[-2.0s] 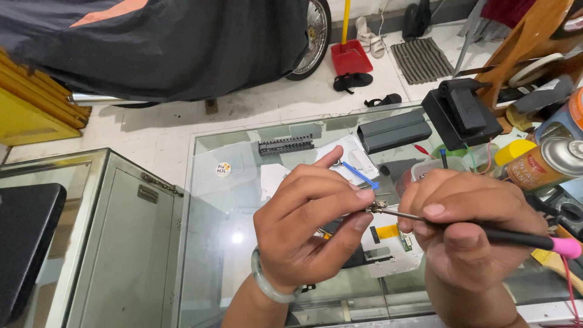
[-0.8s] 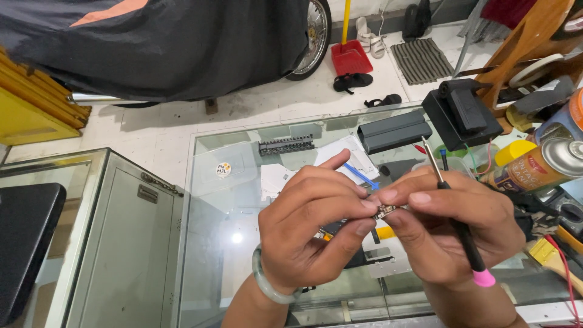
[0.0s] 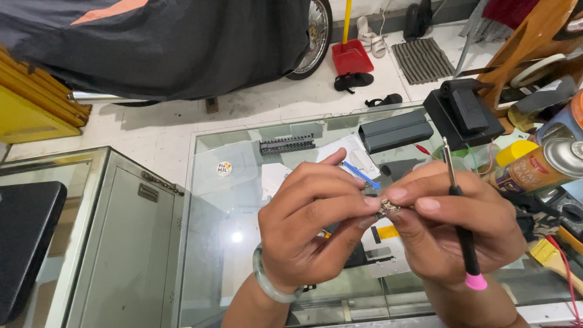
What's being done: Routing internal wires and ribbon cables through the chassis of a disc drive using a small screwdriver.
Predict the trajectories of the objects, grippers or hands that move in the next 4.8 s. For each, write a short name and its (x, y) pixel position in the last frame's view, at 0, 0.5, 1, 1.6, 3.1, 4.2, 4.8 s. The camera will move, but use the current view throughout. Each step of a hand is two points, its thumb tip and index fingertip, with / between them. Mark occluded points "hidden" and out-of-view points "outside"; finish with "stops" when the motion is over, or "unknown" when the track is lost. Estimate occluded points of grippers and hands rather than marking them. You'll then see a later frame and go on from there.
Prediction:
black screwdriver with pink cap: (462, 223) (464, 230) (443, 194) (436, 188) (381, 193) (344, 214) (369, 204)
small metal drive component: (387, 209) (385, 211) (370, 196) (377, 189) (306, 198) (311, 195) (311, 195)
black and silver disc drive chassis: (364, 243) (364, 243) (364, 243) (364, 243) (364, 243) (351, 245) (358, 242)
left hand: (370, 212)/(373, 203) (369, 208)/(366, 197) (360, 208)/(358, 189) (369, 201)/(370, 187) (306, 202)/(305, 191) (305, 215)/(311, 208) (312, 221)/(312, 202)
right hand: (393, 208)/(425, 206) (395, 213)/(426, 214) (382, 203)/(404, 180) (385, 190)/(391, 172) (370, 182)/(362, 178) (342, 274)/(332, 218) (343, 226)/(349, 204)

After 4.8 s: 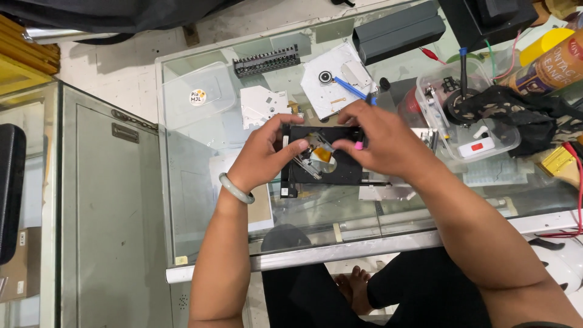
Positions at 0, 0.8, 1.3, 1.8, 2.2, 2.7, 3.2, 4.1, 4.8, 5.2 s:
black screwdriver with pink cap: (364, 118) (400, 95) (393, 97) (372, 98) (367, 104) (365, 105) (364, 104) (354, 114) stops
black and silver disc drive chassis: (351, 161) (329, 153) (339, 154) (349, 158) (353, 161) (352, 164) stops
left hand: (301, 144)/(299, 124) (271, 127)/(270, 110) (291, 137)/(288, 118) (314, 140)/(307, 122) (319, 144)/(312, 125) (321, 147)/(313, 128) (320, 150)/(313, 118) (317, 147)/(320, 117) (322, 149)/(322, 126) (326, 147)/(317, 124)
right hand: (335, 147)/(341, 121) (373, 127)/(383, 113) (378, 128)/(380, 119) (341, 133)/(341, 118) (343, 142)/(343, 125) (339, 143)/(340, 125) (340, 139)/(341, 127) (342, 156)/(334, 135) stops

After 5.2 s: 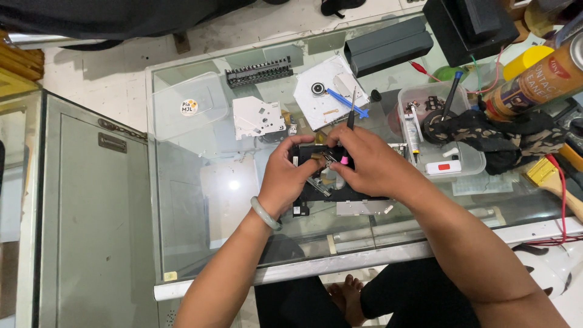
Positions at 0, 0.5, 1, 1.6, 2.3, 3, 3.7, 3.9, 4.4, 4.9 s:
black screwdriver with pink cap: (350, 126) (352, 125) (354, 124) (387, 97) (399, 91) (406, 115) (436, 92) (431, 96) (409, 98) (435, 88)
black and silver disc drive chassis: (346, 181) (346, 181) (347, 183) (357, 159) (351, 152) (332, 135) (325, 108) (320, 104) (311, 99) (347, 106)
left hand: (322, 160)/(313, 136) (322, 158)/(317, 139) (324, 157)/(320, 138) (314, 156)/(312, 134) (292, 139)/(305, 142) (252, 125)/(267, 124) (224, 122)/(241, 116) (213, 128)/(230, 117) (223, 118)/(239, 114) (237, 128)/(248, 119)
right hand: (334, 166)/(332, 147) (334, 167)/(334, 143) (340, 162)/(336, 142) (356, 135)/(360, 118) (363, 110)/(373, 107) (373, 147)/(380, 124) (400, 93)/(415, 79) (453, 84)/(412, 69) (395, 108)/(391, 91) (430, 69)/(432, 66)

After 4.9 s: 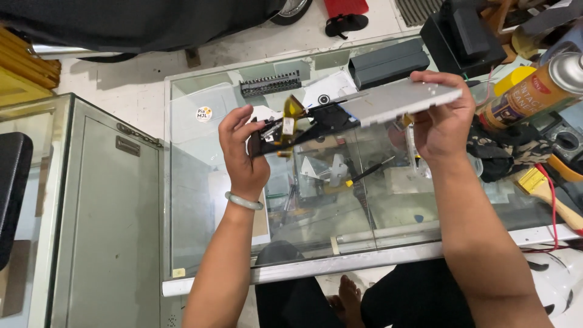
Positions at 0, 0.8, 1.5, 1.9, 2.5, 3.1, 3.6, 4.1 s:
black screwdriver with pink cap: (429, 101) (471, 86) (474, 87) (474, 115) (400, 148) (359, 159) (355, 162) (353, 160)
black and silver disc drive chassis: (351, 114) (353, 110) (341, 114) (342, 116) (361, 122) (366, 127) stops
left hand: (251, 131)/(262, 123) (278, 137)/(266, 111) (265, 128)/(270, 117) (269, 134)/(277, 121) (281, 139)/(291, 125) (294, 144)/(304, 130) (298, 141)/(307, 132) (301, 138)/(310, 134)
right hand: (425, 83)/(427, 81) (431, 83)/(451, 80) (417, 88)/(428, 92) (419, 100)/(420, 104) (365, 140)/(345, 145) (327, 162)/(322, 153) (316, 171)/(320, 160) (316, 173)/(320, 163)

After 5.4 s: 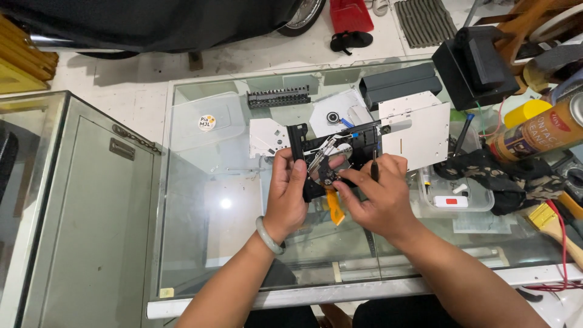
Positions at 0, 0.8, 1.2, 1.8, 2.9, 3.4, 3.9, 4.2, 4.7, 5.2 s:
black screwdriver with pink cap: (374, 169) (406, 170) (386, 199) (363, 191) (349, 207) (346, 202) (397, 192) (395, 190) (401, 204) (398, 209)
black and silver disc drive chassis: (373, 146) (371, 144) (377, 147) (384, 152) (398, 167) stops
left hand: (295, 161)/(300, 156) (295, 156)/(301, 152) (305, 154)/(312, 151) (301, 163)/(308, 159) (316, 169)/(323, 159) (310, 174)/(317, 157) (305, 174)/(306, 183) (318, 180)/(307, 189) (324, 181)/(309, 198) (329, 186)/(311, 203)
right hand: (339, 179)/(341, 175) (378, 177)/(393, 154) (382, 214)/(363, 172) (349, 187)/(348, 179) (334, 208)/(333, 206) (335, 207)/(329, 195) (384, 193)/(392, 186) (391, 186)/(393, 185) (396, 200)/(400, 197) (391, 210)/(396, 202)

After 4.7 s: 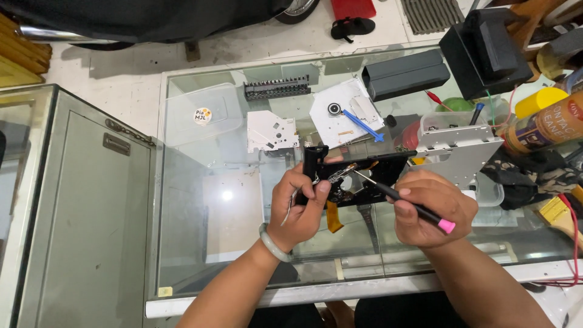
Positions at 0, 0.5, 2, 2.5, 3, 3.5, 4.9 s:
black screwdriver with pink cap: (406, 202) (403, 207) (391, 211) (396, 205) (390, 190) (366, 197) (349, 202)
black and silver disc drive chassis: (403, 168) (402, 167) (400, 167) (396, 163) (386, 159) (390, 157) (397, 166)
left hand: (324, 179)/(309, 197) (329, 184)/(311, 201) (312, 181)/(299, 192) (310, 179)/(295, 188) (304, 173)/(291, 181) (305, 174)/(293, 180) (308, 179)/(298, 183)
right hand: (401, 198)/(405, 195) (395, 208)/(401, 200) (384, 213)/(383, 205) (391, 205)/(389, 198) (380, 195)/(380, 183) (358, 200)/(356, 190) (343, 206)/(340, 201)

